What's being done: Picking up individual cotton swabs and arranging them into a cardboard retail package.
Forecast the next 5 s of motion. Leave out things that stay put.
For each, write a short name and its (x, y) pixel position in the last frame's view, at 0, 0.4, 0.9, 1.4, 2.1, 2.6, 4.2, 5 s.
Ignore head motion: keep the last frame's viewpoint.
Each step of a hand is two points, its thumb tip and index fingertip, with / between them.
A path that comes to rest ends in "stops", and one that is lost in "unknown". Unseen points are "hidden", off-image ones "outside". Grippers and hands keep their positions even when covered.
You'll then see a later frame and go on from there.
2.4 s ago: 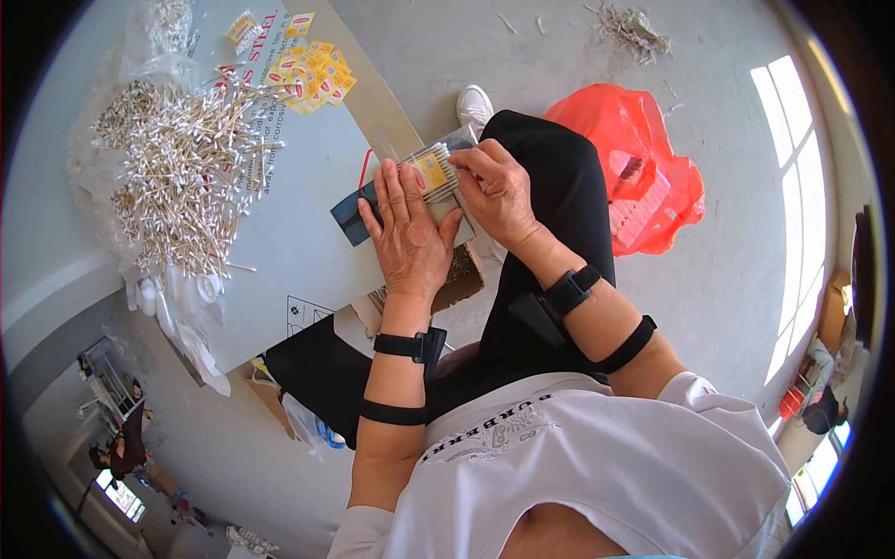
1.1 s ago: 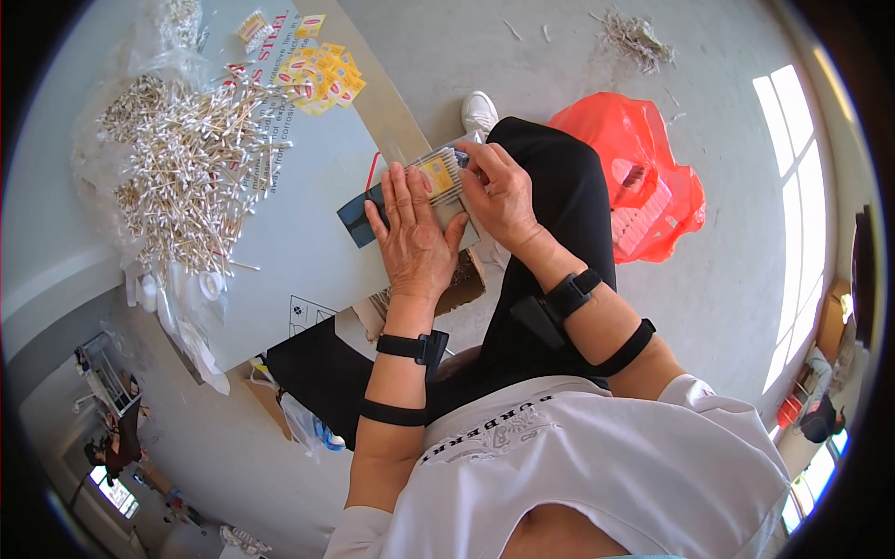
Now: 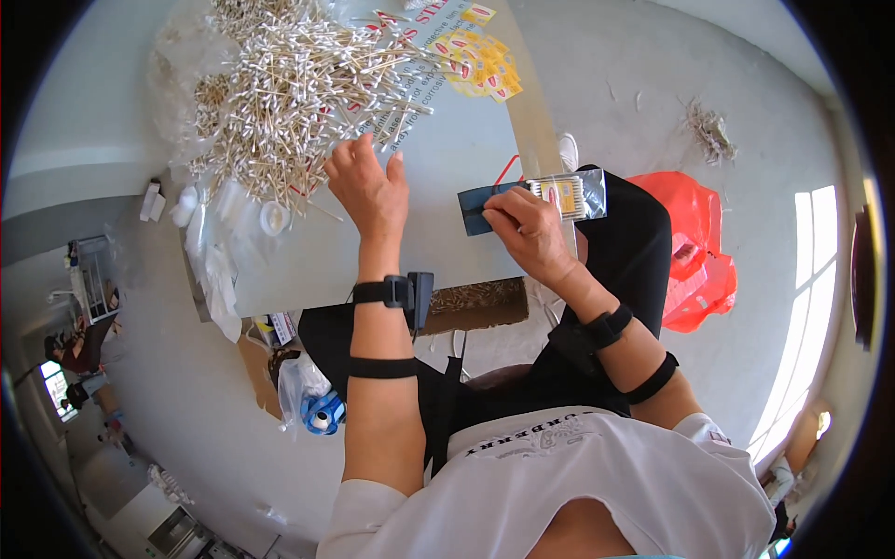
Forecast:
wooden cotton swab: hidden (422, 176) (448, 209) stops
wooden cotton swab: hidden hidden hidden (418, 133) (432, 169) (446, 191) hidden (447, 187)
wooden cotton swab: hidden hidden hidden hidden (410, 121) (419, 119) hidden (435, 162)
left hand: (388, 157)/(372, 137) (402, 197)/(402, 194) (425, 219)/(427, 214) (433, 227)/(433, 222) (428, 199)/(420, 162) (432, 216)/(435, 189) (446, 217)/(434, 189) (446, 216)/(435, 188)
right hand: (490, 214)/(493, 207) (439, 140)/(448, 138) (434, 144)/(444, 141) (441, 143)/(446, 142) (435, 121)/(435, 103) (442, 121)/(450, 121) (391, 131)/(410, 121) (414, 101)/(418, 101)

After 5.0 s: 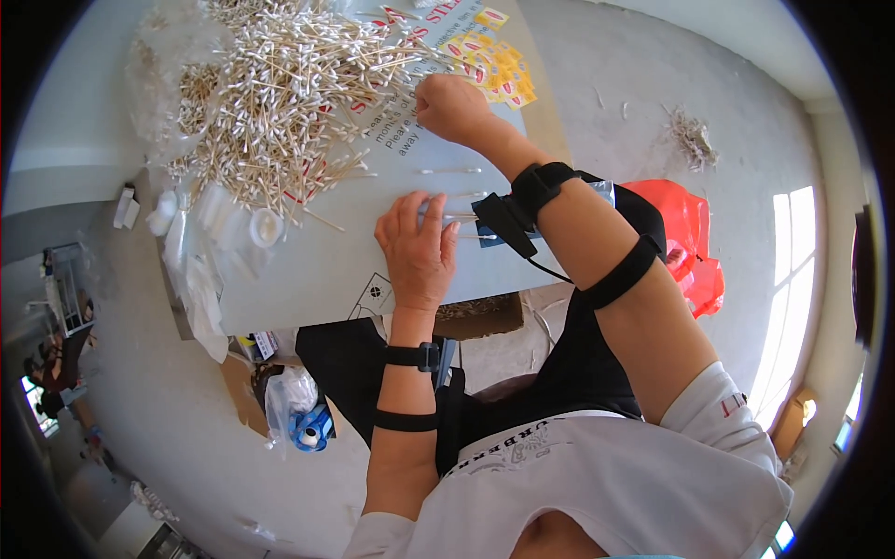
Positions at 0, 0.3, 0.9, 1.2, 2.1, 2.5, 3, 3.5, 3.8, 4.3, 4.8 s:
wooden cotton swab: hidden hidden (438, 132) (456, 117) (440, 126) hidden hidden hidden hidden hidden hidden
wooden cotton swab: (322, 219) (322, 219) (322, 219) (322, 219) (322, 219) (322, 219) (322, 219) (322, 219) (322, 219) (326, 221) (360, 223)
left hand: (453, 227)/(443, 198) (453, 227)/(443, 198) (443, 221)/(432, 193) (441, 220)/(432, 192) (442, 218)/(430, 191) (394, 220)/(381, 195) (401, 217)/(391, 193) (404, 217)/(392, 194) (403, 216)/(393, 193) (325, 234)/(315, 215) (361, 226)/(360, 218)
right hand: (420, 105)/(424, 105) (409, 117)/(412, 115) (443, 143)/(452, 147) (462, 135)/(466, 136) (459, 142)/(466, 135) (490, 290)/(499, 286) (482, 238)/(481, 216) (472, 239)/(472, 215) (464, 235)/(466, 205) (427, 202)/(429, 178) (373, 181)/(375, 175)

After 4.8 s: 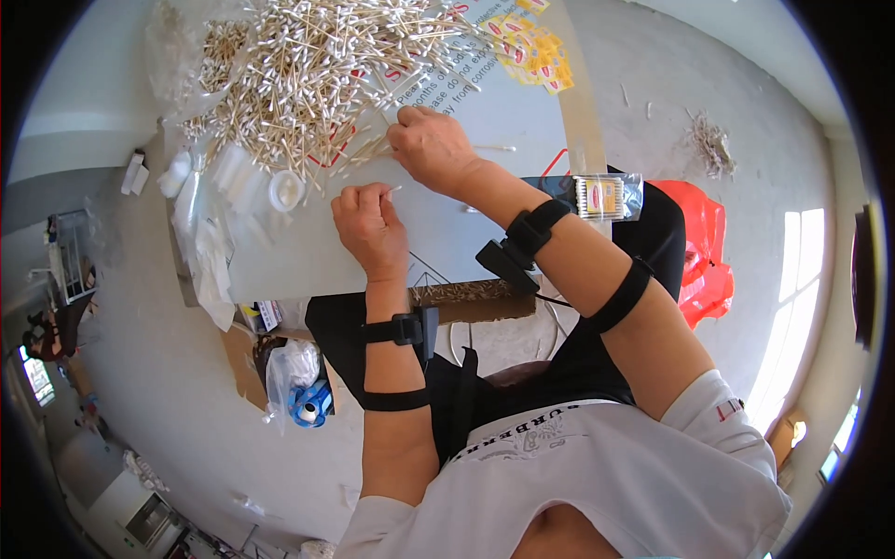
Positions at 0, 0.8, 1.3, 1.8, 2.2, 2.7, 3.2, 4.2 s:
wooden cotton swab: (489, 147) (489, 147) (490, 141) (475, 163) (471, 161) (474, 161) (477, 161) (469, 160)
wooden cotton swab: (387, 191) (424, 174) (451, 170) (477, 172) stops
pair of cotton swabs: hidden hidden hidden hidden (403, 131) (419, 161) (434, 153) (432, 148)
left hand: (385, 196)/(386, 188) (383, 187)/(383, 175) (421, 184)/(422, 166) (450, 182)/(458, 167) (396, 149)/(388, 143) (413, 168)/(411, 163) (407, 168)/(407, 160) (414, 165)/(412, 156)
right hand: (401, 151)/(404, 145) (492, 158)/(500, 156) (505, 160)/(507, 145) (490, 168)/(491, 160) (486, 160)/(487, 152) (413, 129)/(427, 122) (491, 314)/(501, 307) (493, 202)/(496, 161)

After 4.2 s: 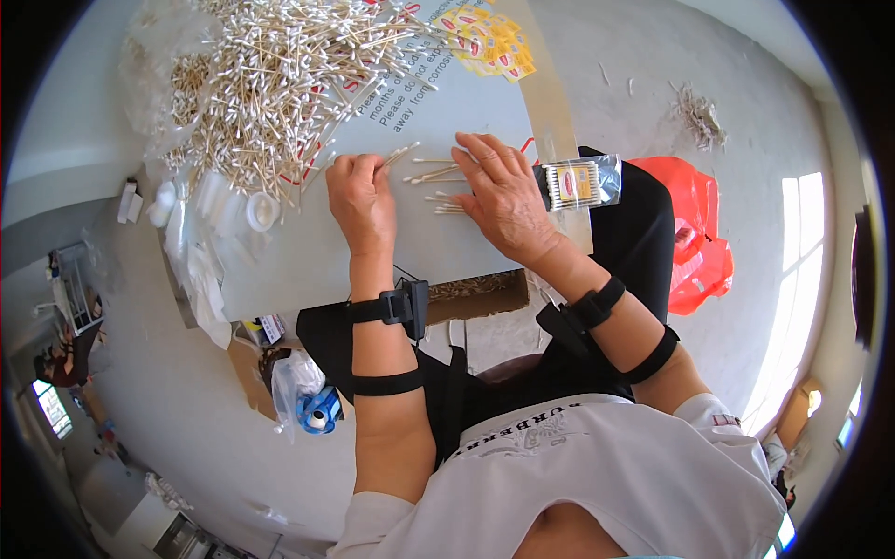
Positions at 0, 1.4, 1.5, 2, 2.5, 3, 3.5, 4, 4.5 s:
bunch of cotton swabs: (447, 201) (460, 207) (457, 205) (467, 201) (481, 191) (483, 189) (482, 191) (482, 194) (471, 195)
left hand: (384, 172)/(381, 163) (467, 209)/(429, 161) (443, 195)/(405, 156) (482, 230)/(447, 173) (492, 228)/(454, 172) (492, 212)/(455, 165) (482, 183)/(455, 149) (484, 233)/(453, 179) (484, 241)/(453, 185)
right hand: (464, 200)/(461, 159) (506, 177)/(494, 150) (504, 185)/(493, 156) (486, 202)/(486, 188) (495, 198)/(498, 191) (507, 191)/(497, 155) (513, 173)/(504, 146) (496, 225)/(483, 179) (491, 221)/(480, 183)

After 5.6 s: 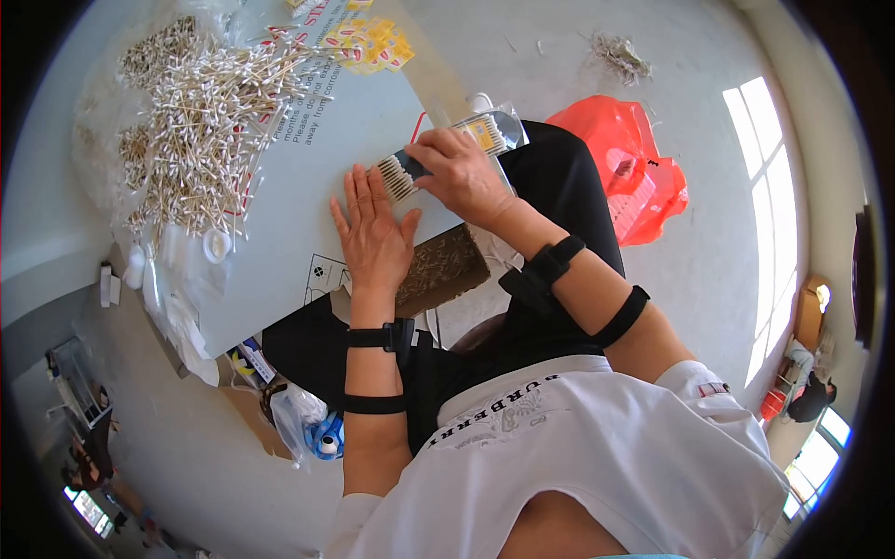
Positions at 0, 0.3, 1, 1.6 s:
clear swab packet with yellow label: (489, 134) (471, 141) (479, 136) (469, 141)
dark blue guide card: (413, 164) (440, 147) (440, 147) hidden
bunch of cotton swabs: (393, 179) (417, 163) (435, 150) (433, 155)
left hand: (414, 210)/(372, 168) (437, 192)/(395, 150) (451, 161)/(406, 122) (398, 139)/(380, 115)
right hand: (426, 182)/(410, 144) (470, 145)/(470, 109) (488, 119)/(493, 93) (486, 104)/(471, 97)

